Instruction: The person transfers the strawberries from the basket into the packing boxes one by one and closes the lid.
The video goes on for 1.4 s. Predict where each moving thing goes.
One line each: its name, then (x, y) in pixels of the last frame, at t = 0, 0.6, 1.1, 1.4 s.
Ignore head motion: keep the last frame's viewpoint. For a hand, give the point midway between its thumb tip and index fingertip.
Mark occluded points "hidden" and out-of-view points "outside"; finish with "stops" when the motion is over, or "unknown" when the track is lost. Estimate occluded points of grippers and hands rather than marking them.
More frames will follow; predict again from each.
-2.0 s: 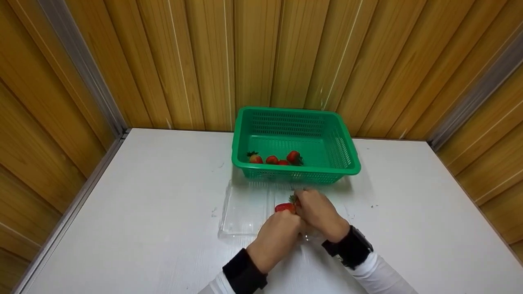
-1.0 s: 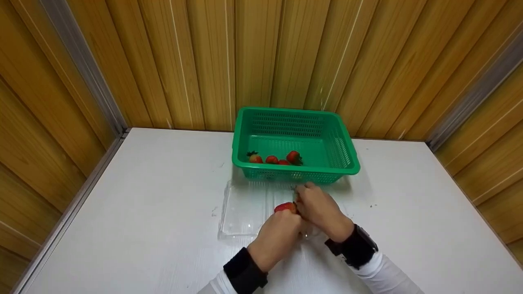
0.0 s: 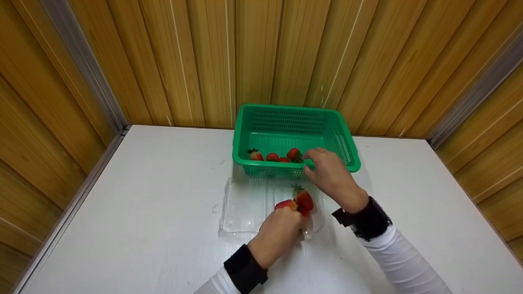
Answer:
right hand: (309, 167) (307, 146) stops

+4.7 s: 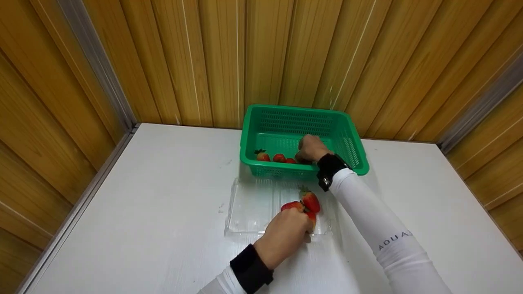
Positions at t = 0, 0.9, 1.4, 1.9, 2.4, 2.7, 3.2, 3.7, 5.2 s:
round red strawberry: (300, 158) (300, 152) (302, 151) (306, 149) (304, 149) (304, 153) (305, 157) (305, 164) (295, 185)
right hand: (309, 157) (303, 153) (306, 152) (309, 151) (309, 152) (309, 155) (309, 160) (310, 167) (300, 188)

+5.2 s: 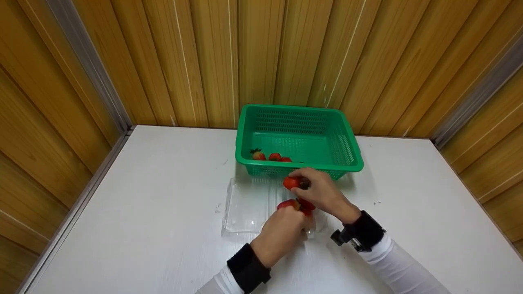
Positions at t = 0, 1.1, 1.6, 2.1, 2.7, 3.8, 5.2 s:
round red strawberry: (291, 183) (288, 188) (287, 191) stops
right hand: (295, 186) (290, 192) stops

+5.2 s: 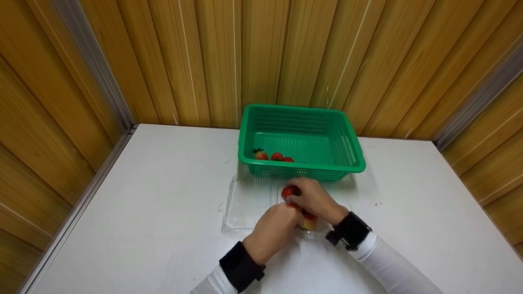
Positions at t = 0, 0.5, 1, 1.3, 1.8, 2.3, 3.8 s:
left hand: (301, 229) (303, 226) (269, 199) (243, 187) (232, 193) stops
right hand: (291, 195) (292, 193) (294, 194) (295, 194) (296, 194) (296, 194) (294, 146)

